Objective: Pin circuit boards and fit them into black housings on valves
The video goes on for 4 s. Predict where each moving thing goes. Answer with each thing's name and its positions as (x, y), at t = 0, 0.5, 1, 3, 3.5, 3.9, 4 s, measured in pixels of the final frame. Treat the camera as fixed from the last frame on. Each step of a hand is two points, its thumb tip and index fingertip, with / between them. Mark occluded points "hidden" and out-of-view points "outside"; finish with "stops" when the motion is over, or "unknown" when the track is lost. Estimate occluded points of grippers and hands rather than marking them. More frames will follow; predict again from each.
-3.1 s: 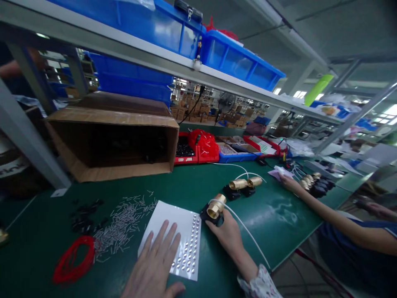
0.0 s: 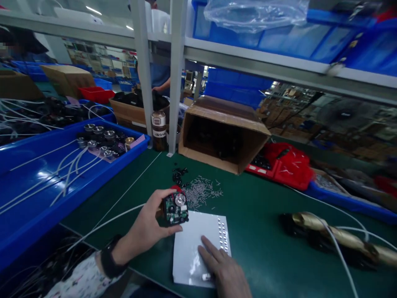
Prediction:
brass valve with circuit board and white cable: (175, 209) (196, 237) (193, 233) hidden hidden (192, 234) (192, 235)
white sheet of silver stickers: (200, 248) (207, 237) stops
left hand: (180, 224)/(174, 193) (200, 254)/(197, 223) (199, 254)/(194, 220) unknown
right hand: (219, 269)/(201, 246) (203, 225)/(200, 222) (211, 216)/(206, 222) unknown

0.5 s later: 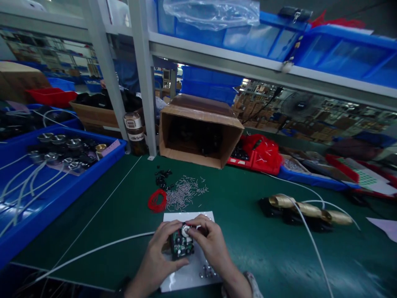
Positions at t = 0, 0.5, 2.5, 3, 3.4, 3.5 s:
right hand: (188, 227)/(186, 225) (194, 217)/(190, 224) unknown

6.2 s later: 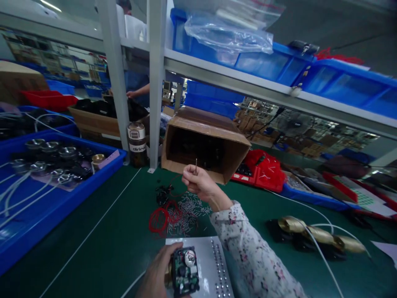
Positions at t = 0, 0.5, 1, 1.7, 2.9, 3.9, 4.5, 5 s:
brass valve with circuit board and white cable: (184, 271) (183, 270) (181, 265) (203, 256) (202, 263) (202, 263) (204, 259) (205, 260)
red rubber sealing ring: (185, 190) (221, 220) (239, 237) (237, 236) (203, 243) (204, 248) (205, 259) (206, 260)
black tweezers: (196, 166) (235, 213) (256, 226) (265, 244) (211, 233) (218, 242) (230, 262) (230, 267)
left hand: outside/(181, 248) (184, 290)/(180, 247) (188, 285)/(176, 243) (208, 276)/(198, 233) (205, 287)/(192, 240) (202, 285)/(198, 248) (199, 250)/(201, 236) (200, 275)/(199, 233)
right hand: (182, 173)/(185, 176) (224, 220)/(227, 221) (247, 232)/(251, 234) (251, 243)/(255, 249) (205, 243)/(205, 243) (209, 248)/(212, 258) (217, 262)/(208, 256) (213, 276)/(207, 252)

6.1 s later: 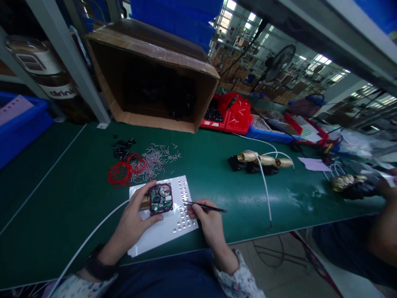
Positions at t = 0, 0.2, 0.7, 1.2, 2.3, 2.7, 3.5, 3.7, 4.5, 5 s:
brass valve with circuit board and white cable: (159, 199) (160, 199) (159, 198) (161, 199) (160, 201) (160, 202) (158, 202) (159, 202) (160, 203) (160, 207)
red rubber sealing ring: (161, 199) (161, 199) (161, 198) (162, 199) (161, 201) (161, 201) (159, 202) (160, 202) (161, 203) (161, 207)
black tweezers: (205, 206) (205, 205) (205, 205) (207, 209) (190, 201) (189, 201) (192, 199) (192, 199) (175, 185) (180, 200)
left hand: (162, 211)/(153, 184) (163, 213)/(153, 185) (163, 212)/(153, 184) (163, 213)/(151, 182) (163, 216)/(153, 187) (164, 216)/(153, 187) (161, 217)/(149, 195) (161, 216)/(153, 200) (163, 216)/(152, 189) (152, 214)/(156, 189)
right hand: (193, 202)/(193, 204) (195, 202)/(193, 205) (193, 203)/(192, 209) (193, 207)/(196, 209) (177, 201)/(181, 202) (177, 201)/(180, 201) (176, 199)/(178, 200) (176, 199)/(178, 199) (165, 187)/(167, 199) (168, 209)/(165, 199)

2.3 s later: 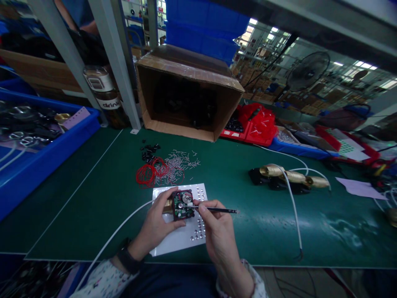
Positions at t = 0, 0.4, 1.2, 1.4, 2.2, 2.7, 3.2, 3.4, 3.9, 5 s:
black tweezers: (212, 209) (212, 208) (215, 207) (215, 207) (197, 190) (201, 206) (202, 209) (203, 209) (202, 211) (191, 128)
left hand: (184, 219)/(176, 190) (184, 220)/(176, 190) (183, 220)/(175, 197) (182, 219)/(177, 202) (185, 219)/(176, 191) (176, 216)/(180, 192) (179, 218)/(180, 192) (180, 220)/(180, 193) (180, 222)/(180, 195) unknown
right hand: (201, 206)/(203, 208) (200, 206)/(202, 207) (199, 204)/(200, 206) (199, 204)/(201, 205) (188, 191)/(188, 203) (190, 213)/(186, 203) (188, 222)/(185, 205) (189, 224)/(185, 207) (191, 223)/(187, 203) (195, 130)/(193, 131)

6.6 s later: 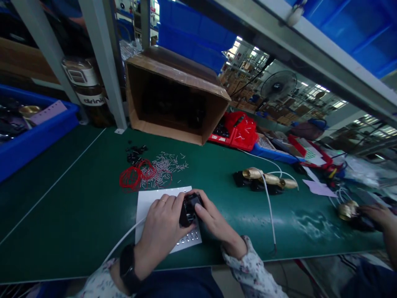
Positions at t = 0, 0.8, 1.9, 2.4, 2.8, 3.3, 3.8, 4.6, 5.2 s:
brass valve with circuit board and white cable: (185, 214) (165, 217) (162, 226) (161, 227) (158, 218) (150, 223) (165, 223) (156, 218) (161, 212)
black tweezers: hidden hidden (182, 222) (180, 222) (172, 229) (166, 238) (185, 220) (181, 224) (223, 205)
black plastic housing cover: (193, 206) (178, 214) (164, 219) (162, 222) (151, 233) (142, 241) (165, 217) (172, 223) (202, 201)
left hand: (189, 222)/(184, 196) (171, 223)/(171, 198) (161, 205)/(164, 206) (161, 212)/(166, 209) (140, 229)/(151, 214) (123, 241)/(138, 220) (158, 207)/(166, 199) (163, 224)/(161, 201) (169, 224)/(159, 198)
right hand: (196, 206)/(189, 196) (173, 222)/(182, 196) (156, 237)/(167, 213) (152, 239)/(166, 216) (137, 263)/(154, 223) (135, 268)/(144, 228) (164, 229)/(167, 217) (171, 236)/(169, 199) (231, 196)/(217, 208)

